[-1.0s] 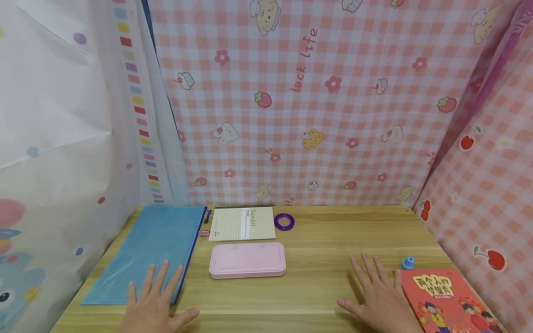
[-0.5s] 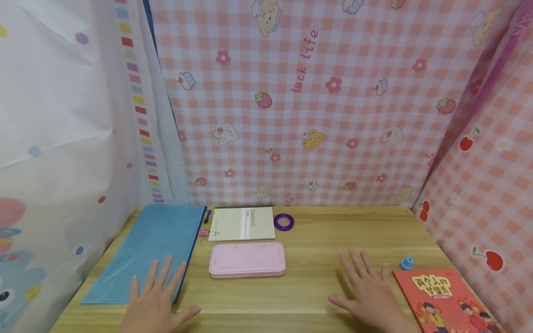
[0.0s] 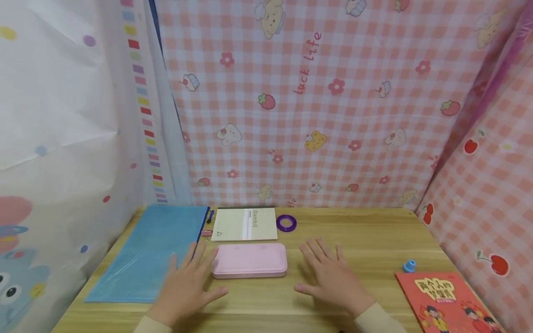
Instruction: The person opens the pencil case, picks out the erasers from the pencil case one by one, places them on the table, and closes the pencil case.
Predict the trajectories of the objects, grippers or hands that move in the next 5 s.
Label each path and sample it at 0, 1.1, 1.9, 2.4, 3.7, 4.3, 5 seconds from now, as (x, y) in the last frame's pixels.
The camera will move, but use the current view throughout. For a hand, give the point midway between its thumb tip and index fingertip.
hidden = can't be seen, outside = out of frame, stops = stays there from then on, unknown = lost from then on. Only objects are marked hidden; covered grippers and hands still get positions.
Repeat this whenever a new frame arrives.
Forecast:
pink pencil case: (250, 260) (251, 260) (258, 267) (264, 275) (271, 283) stops
left hand: (224, 263) (250, 252) (255, 260) (261, 268) (262, 280) stops
right hand: (296, 260) (256, 255) (262, 263) (268, 271) (280, 283) stops

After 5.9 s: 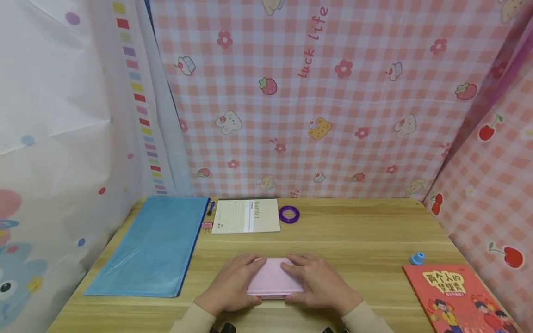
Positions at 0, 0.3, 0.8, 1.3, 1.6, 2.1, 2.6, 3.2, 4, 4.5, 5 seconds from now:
pink pencil case: (274, 277) (274, 278) (274, 278) (274, 279) (273, 279) (275, 278) (280, 273) (282, 266) (285, 264) stops
left hand: (263, 273) (263, 273) (263, 274) (250, 268) (246, 268) (246, 267) (249, 265) (250, 259) (252, 260) (254, 260) (257, 260)
right hand: (281, 275) (281, 276) (281, 274) (293, 274) (298, 273) (304, 258) (315, 237) (316, 240) (317, 243) (318, 245) (315, 260)

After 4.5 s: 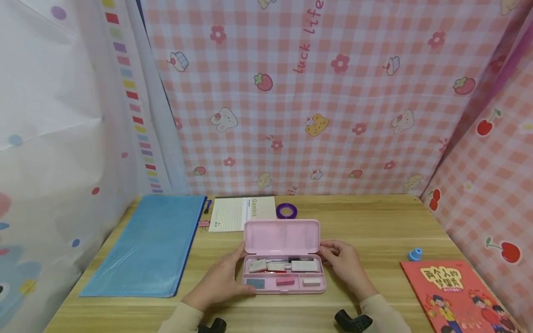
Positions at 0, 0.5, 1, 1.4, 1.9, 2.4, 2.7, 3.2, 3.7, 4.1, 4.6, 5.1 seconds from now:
small white eraser: (258, 266) (258, 266) (258, 266) (258, 268) (260, 270) (259, 269) (252, 260) (218, 249) (215, 253) stops
left hand: (251, 259) (254, 259) (259, 262) (260, 262) (260, 262) (258, 260) (251, 252) (221, 241) (217, 244) (217, 247) (217, 250) (218, 246)
right hand: (316, 243) (312, 258) (310, 269) stops

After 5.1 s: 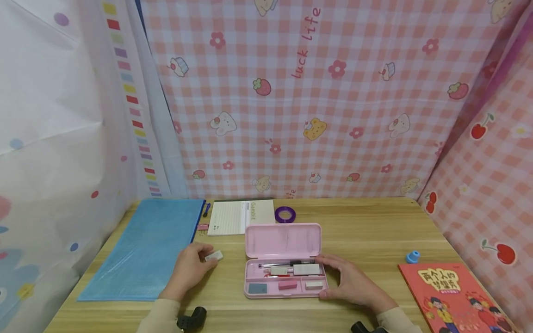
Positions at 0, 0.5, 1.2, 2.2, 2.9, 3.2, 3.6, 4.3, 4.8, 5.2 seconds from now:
small white eraser: (279, 271) (279, 271) (279, 271) (279, 271) (279, 268) (273, 266) (250, 268) (214, 270) stops
left hand: (217, 249) (240, 249) (271, 264) (275, 265) (275, 263) (269, 261) (246, 262) (213, 263) (215, 266) (215, 267)

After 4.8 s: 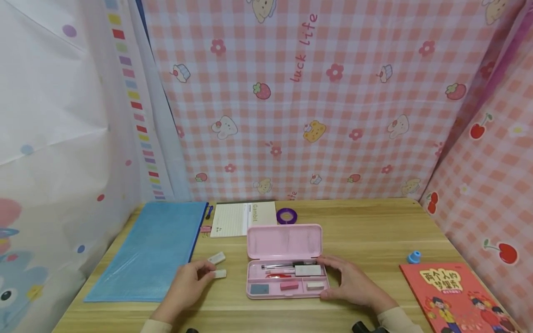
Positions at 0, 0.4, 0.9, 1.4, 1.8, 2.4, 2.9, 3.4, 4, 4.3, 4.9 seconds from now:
left hand: (217, 267) (218, 268) (217, 269) (217, 269) (218, 266) (250, 262) (285, 266) (297, 266) stops

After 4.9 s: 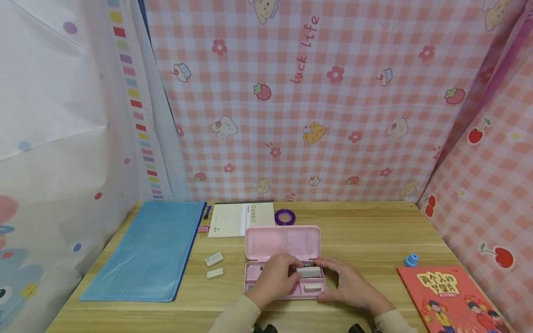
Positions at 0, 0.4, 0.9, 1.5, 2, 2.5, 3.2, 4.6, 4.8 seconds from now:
large white eraser: (307, 272) (307, 271) (291, 268) (267, 261) (239, 257) (218, 248) stops
left hand: (298, 266) (297, 265) (283, 260) (259, 254) (231, 249) (211, 240) stops

